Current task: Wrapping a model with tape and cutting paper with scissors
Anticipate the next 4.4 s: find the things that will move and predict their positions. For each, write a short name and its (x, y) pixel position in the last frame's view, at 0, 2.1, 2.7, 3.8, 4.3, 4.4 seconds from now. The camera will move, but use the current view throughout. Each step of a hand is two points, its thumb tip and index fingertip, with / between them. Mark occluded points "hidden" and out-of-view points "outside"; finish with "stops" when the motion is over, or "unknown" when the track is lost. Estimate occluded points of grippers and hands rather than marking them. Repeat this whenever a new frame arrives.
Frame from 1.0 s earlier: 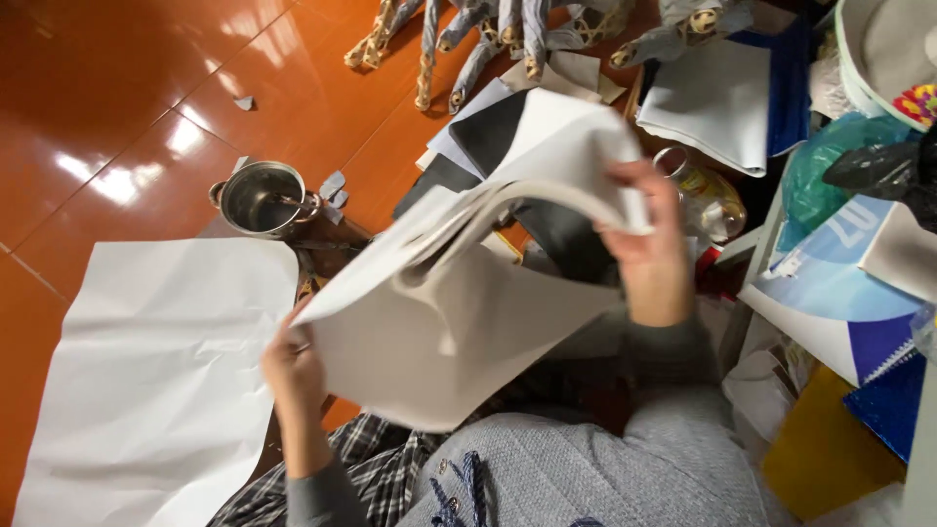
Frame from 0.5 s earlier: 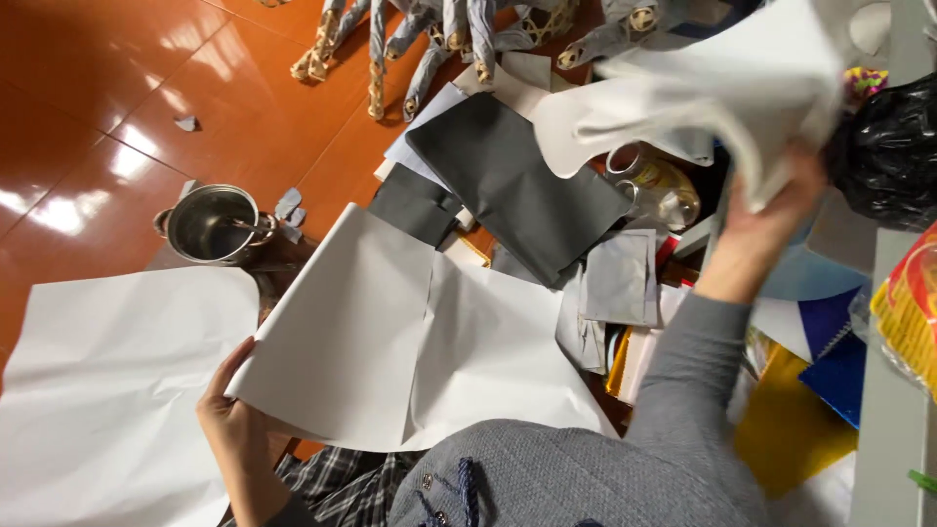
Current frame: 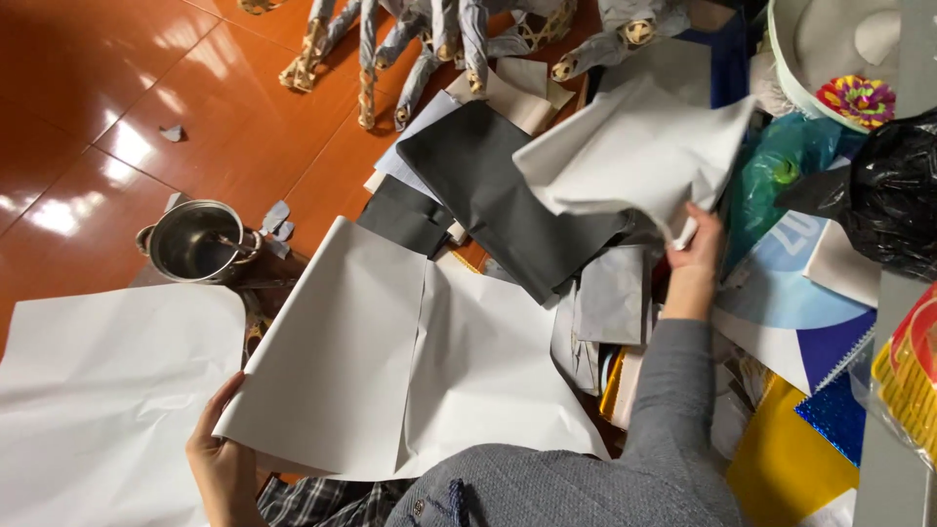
large white paper sheet: (403, 366) (222, 385) (74, 509) (78, 509) (66, 512) (64, 509)
left hand: (243, 427)/(242, 378) outside outside outside outside outside
right hand: (685, 203)/(691, 192) (415, 196)/(390, 183) (81, 329)/(60, 322) (185, 425)/(196, 420) (233, 333)/(245, 319) (233, 309)/(251, 289)

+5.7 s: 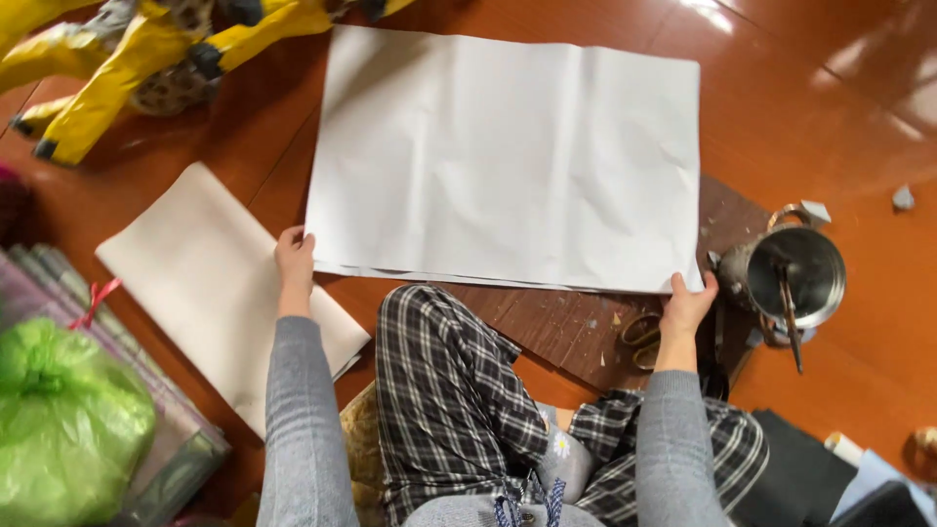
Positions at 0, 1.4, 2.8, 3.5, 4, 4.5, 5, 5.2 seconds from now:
large white paper sheet: (505, 161) (511, 172) (512, 180) (458, 159) (452, 158) stops
left hand: (313, 233)/(305, 224) (323, 243)/(313, 240) (327, 244)/(316, 232) (347, 230)/(342, 222) (414, 219)/(406, 197) (471, 176)/(457, 175) (470, 173)/(458, 144) (466, 173)/(462, 150)
right hand: (675, 267)/(711, 267) (680, 250)/(690, 259) (705, 247)/(715, 248) (459, 267)/(451, 254) (458, 275)/(446, 255) (456, 286)/(449, 260) (524, 207)/(545, 180) (523, 183)/(548, 157)

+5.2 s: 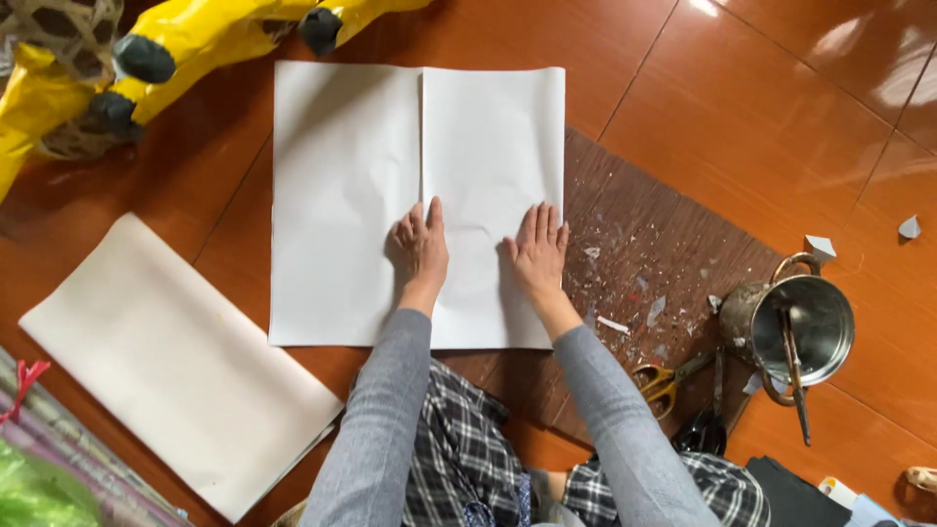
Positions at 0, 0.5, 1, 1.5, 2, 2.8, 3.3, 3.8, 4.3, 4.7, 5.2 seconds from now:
large white paper sheet: (419, 202) (414, 201) (426, 212) (435, 223) (486, 219) (491, 206) (496, 202) (495, 201) (490, 205) (544, 236) (582, 359)
left hand: (440, 225)/(434, 199) (430, 223)/(420, 197) (383, 244)/(365, 219) (347, 296)/(339, 281) (522, 329)/(515, 300) (468, 263)/(445, 230) (467, 217)/(444, 182) (470, 122)/(447, 83) (462, 320)/(477, 282) (448, 341)/(431, 338) (476, 372)/(453, 318)
right hand: (504, 234)/(532, 204) (509, 134)/(537, 101) (500, 336)/(493, 304) (497, 340)/(490, 306) (527, 271)/(533, 272) (549, 289)/(557, 264) (509, 296)/(520, 266) (513, 291)/(523, 260) (545, 269)/(575, 252) (552, 282)/(535, 296) (539, 435)/(535, 430)

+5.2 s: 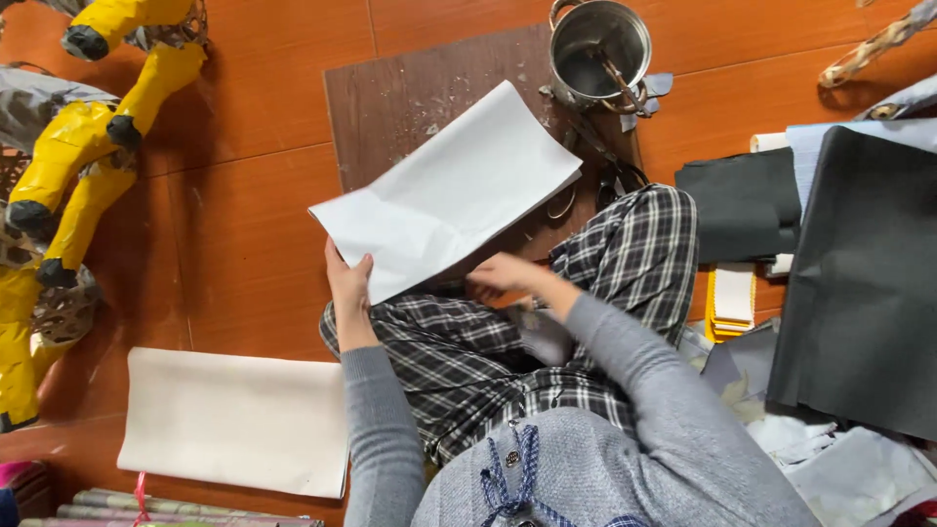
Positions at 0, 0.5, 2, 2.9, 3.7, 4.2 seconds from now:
large white paper sheet: (447, 193) (442, 178) (420, 166) stops
black-handled pinking shears: (615, 173) (595, 142) (422, 286) (407, 272) (381, 231) (360, 211)
left hand: (376, 256)/(331, 232) (379, 248)/(341, 228) (391, 250)/(357, 230) (379, 239)/(341, 220) (377, 231)/(335, 207) (375, 229)/(335, 205)
right hand: (468, 271)/(473, 274) (610, 187)/(603, 145) (400, 281)/(412, 293) (382, 276)/(398, 284) (353, 231)/(368, 242) (323, 214)/(343, 201)

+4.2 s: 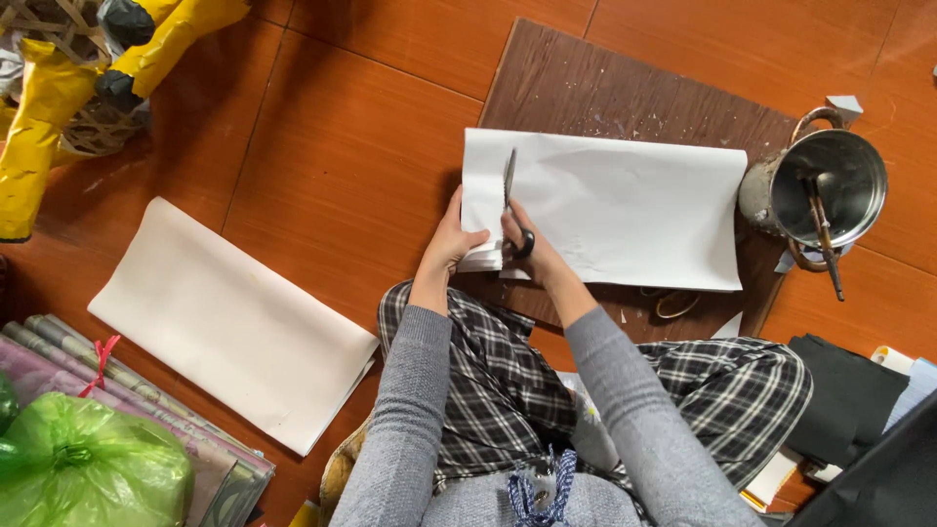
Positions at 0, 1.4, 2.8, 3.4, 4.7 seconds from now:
large white paper sheet: (608, 208) (597, 220) (628, 217) (616, 223) (618, 232)
black-handled pinking shears: (511, 220) (555, 313) (548, 321) (545, 322) (538, 262)
white paper strip: hidden (361, 193) (346, 219) stops
left hand: (497, 229)/(466, 177) (372, 227)/(338, 194) (529, 264)/(505, 232) (520, 249)/(490, 210) (522, 240)/(495, 193)
right hand: (483, 214)/(494, 195) (546, 330)/(545, 280) (541, 314)/(544, 291) (521, 327)/(534, 292) (514, 255)/(533, 229)

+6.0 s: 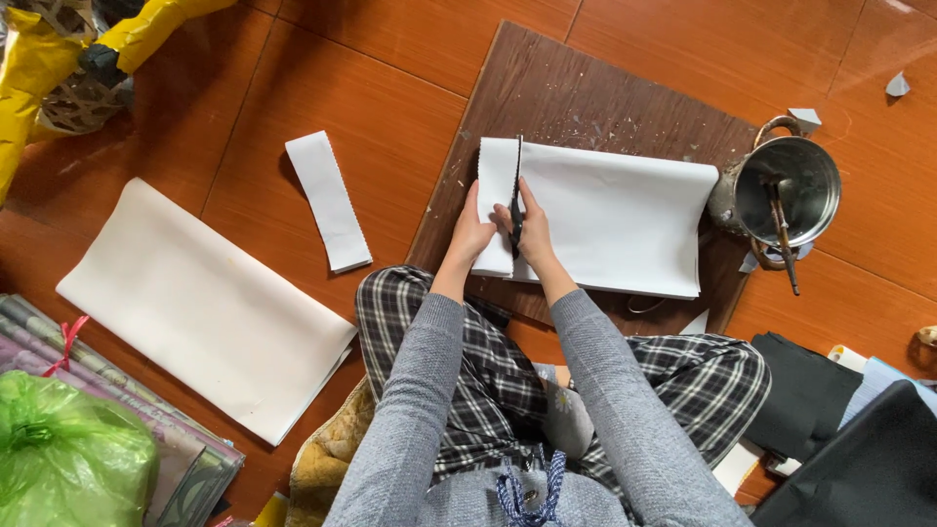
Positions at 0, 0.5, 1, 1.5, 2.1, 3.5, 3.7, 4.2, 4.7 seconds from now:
large white paper sheet: (612, 217) (612, 217) (604, 217) (612, 224) (599, 220) (605, 222) (599, 226) (591, 231) (595, 235)
black-handled pinking shears: (515, 205) (598, 225) (589, 250) (623, 259) (671, 283) (541, 299) (538, 308) (536, 291) (536, 261)
white paper strip: (496, 202) (326, 193) (328, 203) stops
left hand: (494, 230)/(476, 182) (328, 216)/(299, 174) (507, 251)/(493, 242) (537, 269)/(518, 243) (528, 265)/(506, 232) (536, 265)/(506, 217) (525, 246)/(491, 204) (520, 243)/(493, 198) (521, 240)/(499, 192)
right hand: (495, 205)/(519, 178) (573, 227)/(600, 195) (570, 272)/(599, 238) (601, 269)/(638, 248) (643, 281)/(680, 279) (527, 295)/(541, 268) (520, 304)/(536, 274) (515, 282)/(532, 251) (516, 254)/(535, 225)

